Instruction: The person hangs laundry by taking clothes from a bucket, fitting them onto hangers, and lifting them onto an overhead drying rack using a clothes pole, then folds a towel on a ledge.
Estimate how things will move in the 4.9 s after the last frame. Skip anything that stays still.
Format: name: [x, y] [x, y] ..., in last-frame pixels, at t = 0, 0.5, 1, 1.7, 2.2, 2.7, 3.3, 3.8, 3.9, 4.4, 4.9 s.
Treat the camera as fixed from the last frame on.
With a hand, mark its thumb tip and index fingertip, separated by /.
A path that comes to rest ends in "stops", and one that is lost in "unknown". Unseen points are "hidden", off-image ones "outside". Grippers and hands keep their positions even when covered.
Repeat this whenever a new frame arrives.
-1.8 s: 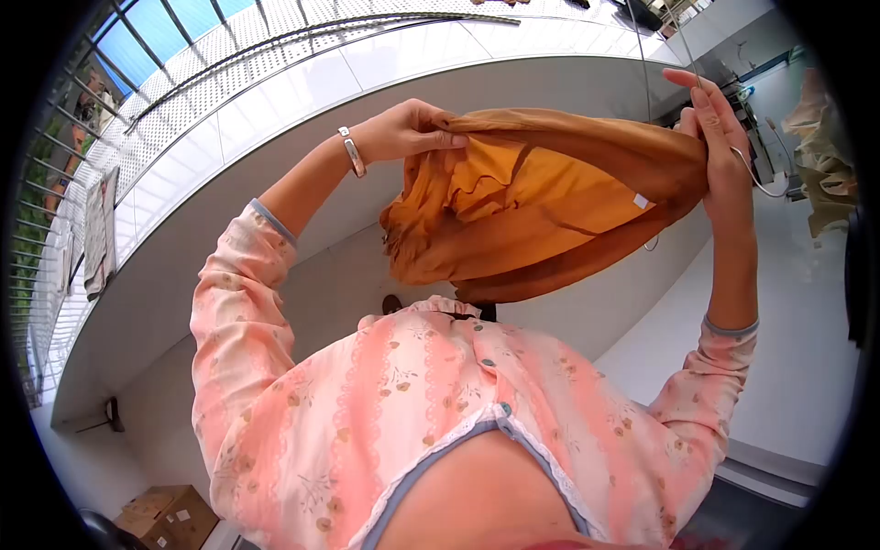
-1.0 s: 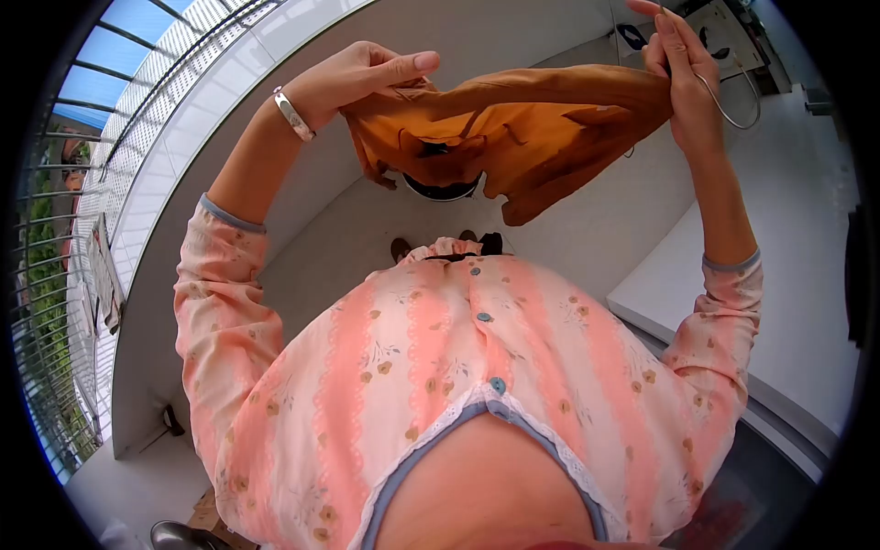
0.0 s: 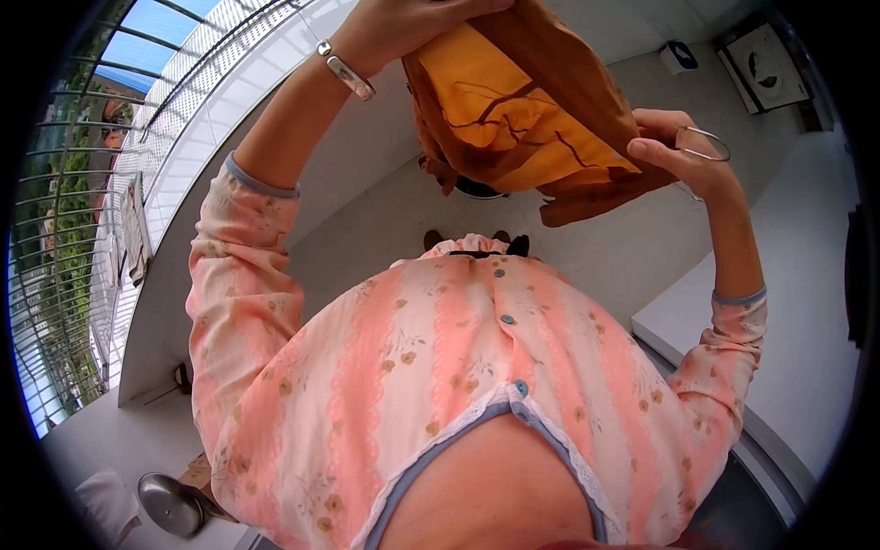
orange button-up shirt: [529, 117] [498, 137] [502, 135] [509, 148] [480, 197] [446, 203] [443, 198] [410, 193] [416, 200] [412, 215] [428, 195]
silver wire hanger: [663, 135] [631, 140] [651, 123] [638, 133] [587, 182] [601, 182] [581, 189] [588, 210] [587, 215] [584, 191] [549, 141]
left hand: outside [496, 14]/[500, 8] [439, 65]/[453, 84] [400, 127]/[405, 136] [467, 171]/[440, 182] [437, 147]/[428, 166] [414, 149]/[411, 161] [390, 133]/[388, 140] [389, 149]/[389, 154] [375, 150]/[376, 150] [392, 142]/[394, 135]
right hand: [628, 141]/[617, 145] [594, 152]/[625, 163] [629, 93]/[613, 92] [609, 114]/[595, 113] [547, 185]/[559, 186] [555, 192]/[552, 198] [533, 202]/[554, 204] [542, 214]/[544, 214] [537, 231]/[541, 226] [529, 211]/[552, 211] [505, 156]/[511, 159]

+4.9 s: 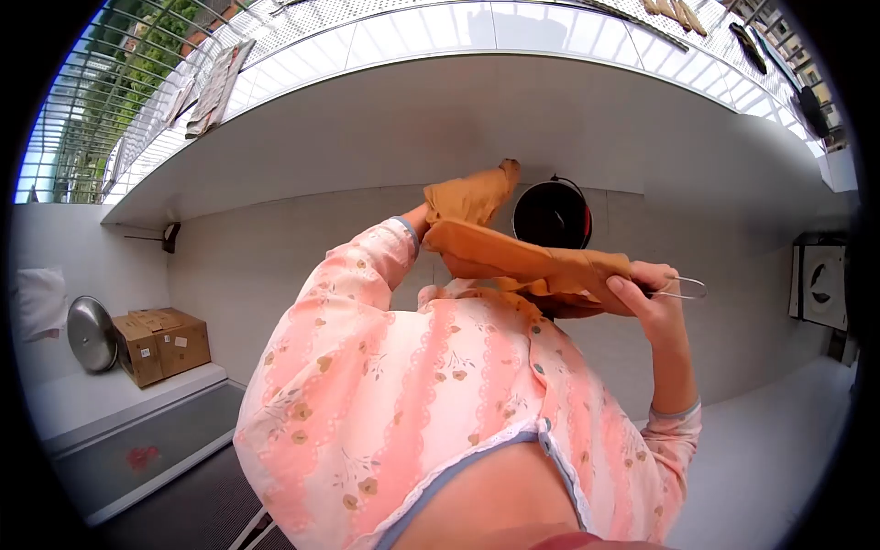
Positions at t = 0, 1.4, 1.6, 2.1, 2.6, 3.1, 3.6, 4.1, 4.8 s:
orange button-up shirt: [523, 258] [641, 258] [633, 238] [651, 215] [639, 176] [669, 218] [729, 268] [755, 285] [734, 254]
silver wire hanger: [649, 291] [700, 373] [703, 378] [711, 349] [654, 339] [649, 369] [725, 336] [744, 349] [771, 319]
left hand: [516, 186]/[517, 178] [493, 92]/[495, 74] [454, 61]/[447, 38] [528, 99]/[556, 115] [503, 59]/[513, 89] outside [635, 252]/[648, 245] [685, 267]/[700, 264] [733, 210]/[738, 210]
right hand: [611, 281]/[612, 284] [722, 354]/[721, 333] [725, 356]/[722, 336] [757, 324]/[748, 308] [741, 315]/[733, 308] [749, 346]/[745, 334] [793, 331]/[782, 310] [800, 346]/[794, 319] [791, 281]/[792, 279]

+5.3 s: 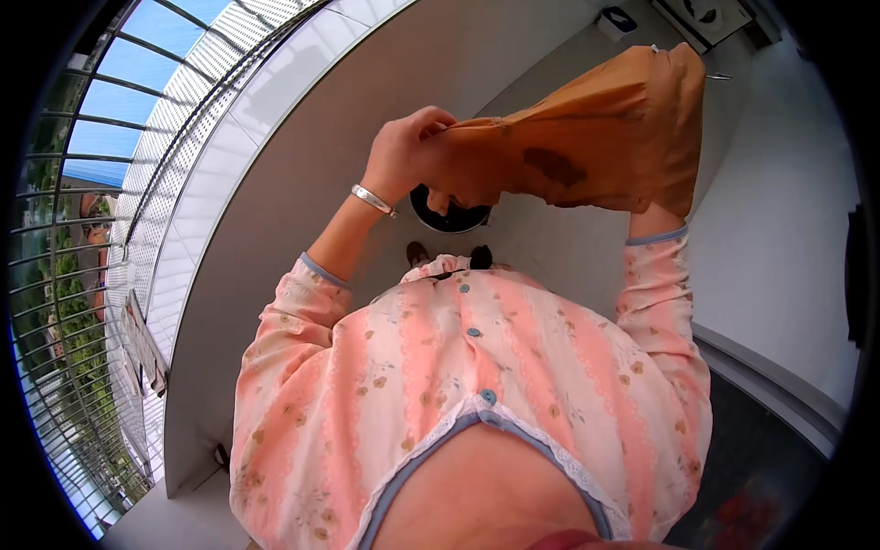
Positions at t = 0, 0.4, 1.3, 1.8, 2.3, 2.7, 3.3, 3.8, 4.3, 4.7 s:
orange button-up shirt: [591, 144] [537, 132] [526, 126] [517, 121] [233, 187] [178, 344] [166, 412] [191, 435] [204, 473] [223, 481]
silver wire hanger: [701, 77] [630, 72] hidden hidden [47, 251] [125, 399] [133, 436] [136, 468] [139, 513] [167, 537]
metal clothes pole: [199, 113] [199, 113] [199, 113] [199, 113] [199, 113] [199, 113] [148, 171] [88, 230] [94, 272] [174, 397]
left hand: [451, 138]/[447, 120] [484, 135]/[489, 82] unknown
right hand: [640, 74]/[641, 69] [631, 75]/[617, 70] unknown

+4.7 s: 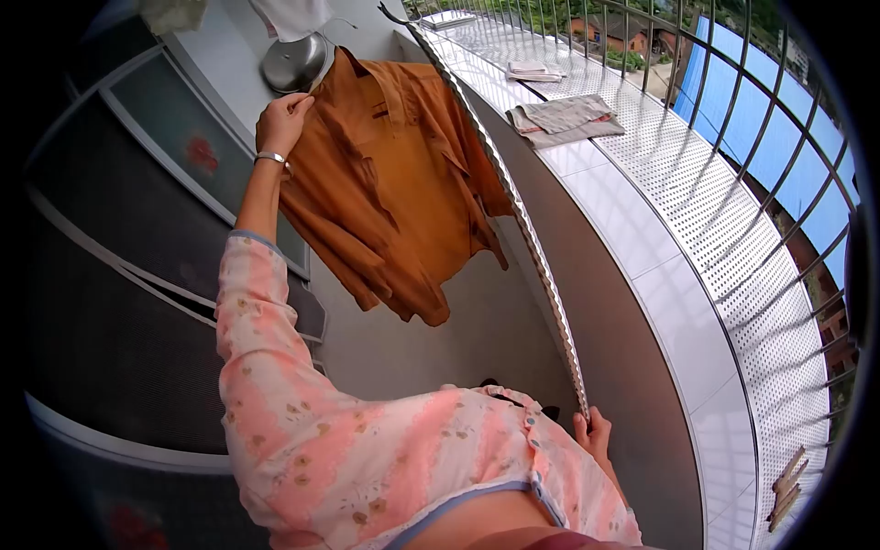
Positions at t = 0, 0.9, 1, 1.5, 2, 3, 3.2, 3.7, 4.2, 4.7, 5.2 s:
orange button-up shirt: [385, 179] [385, 157] [389, 159] [406, 159] [441, 48] outside hidden hidden hidden hidden [755, 33]
silver wire hanger: [335, 47] [319, 39] [320, 35] [330, 24] outside hidden hidden hidden hidden hidden hidden
metal clothes pole: [520, 213] [478, 210] [479, 212] [485, 214] [520, 142] [786, 104] hidden hidden hidden hidden hidden
left hand: [310, 97]/[305, 97] [298, 89]/[292, 90] [298, 87]/[291, 87] [303, 78]/[298, 79] outside [749, 52]/[786, 86] unknown
right hand: [578, 413]/[587, 425] [571, 397]/[580, 407] [573, 399]/[581, 408] [573, 401]/[581, 409] [580, 383]/[587, 394] [766, 237]/[763, 253] [818, 214]/[814, 230] unknown

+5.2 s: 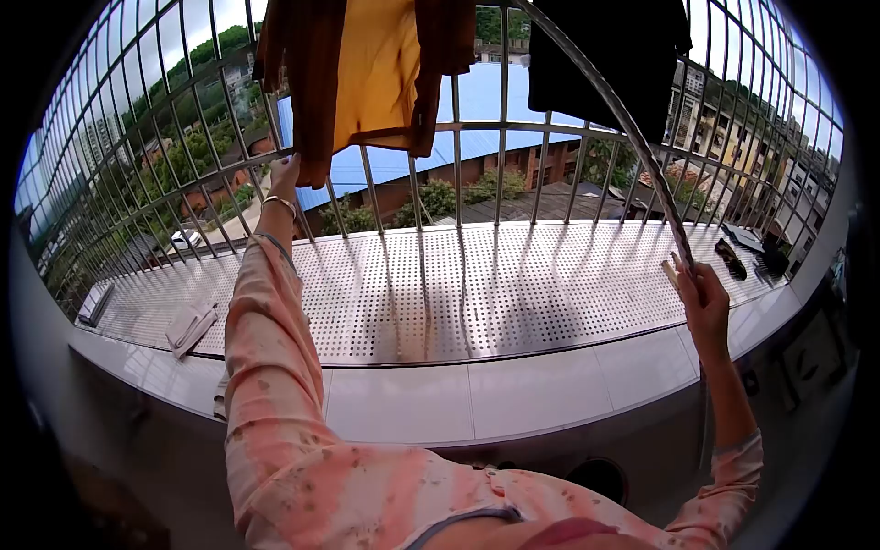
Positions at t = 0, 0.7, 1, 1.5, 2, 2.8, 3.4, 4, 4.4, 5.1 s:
orange button-up shirt: [369, 76] [404, 139] [404, 139] [404, 139] [394, 78] [452, 133] [495, 179] stops
metal clothes pole: [653, 172] [489, 285] [483, 305] [636, 331] stops
dark brown garment: hidden hidden hidden hidden hidden hidden hidden [574, 493] [574, 493] [599, 481]
left hand: [301, 151]/[300, 158] [318, 339]/[320, 340] [301, 403]/[301, 399] [292, 450]/[291, 443] [291, 459]/[290, 454] [361, 380]/[366, 373] [589, 423]/[612, 404] [610, 401]/[623, 377] [585, 382]/[580, 352] [632, 410]/[652, 385]
right hand: [682, 276]/[682, 272] [572, 308]/[575, 300] [562, 310]/[564, 304] [497, 165]/[495, 158] [479, 110]/[481, 107] [576, 276]/[574, 269] [615, 540]/[613, 538] [584, 505]/[577, 513] [578, 494]/[572, 502] [594, 492]/[595, 492]

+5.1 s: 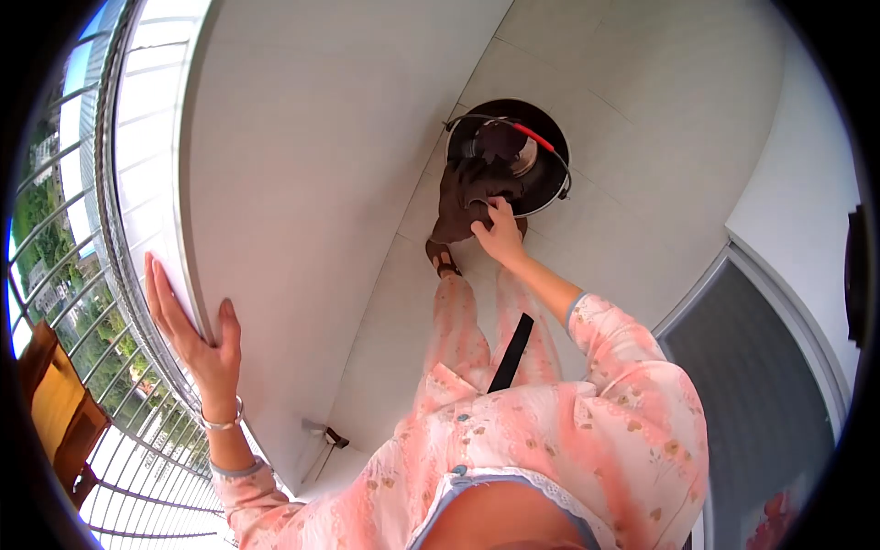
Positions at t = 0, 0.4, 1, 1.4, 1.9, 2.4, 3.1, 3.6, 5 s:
dark brown garment: [474, 192] [498, 245] [543, 411] [465, 282] [384, 355] [434, 342] [686, 330] [682, 325] [695, 338]
left hand: [217, 312]/[151, 279] [206, 357]/[144, 356] [308, 250]/[433, 249] [473, 447]/[513, 401] outside [535, 367]/[550, 278] [815, 306]/[797, 204] [808, 305]/[794, 220] [783, 322]/[780, 250]
right hand: [477, 228]/[484, 215] [544, 263]/[534, 252] unknown

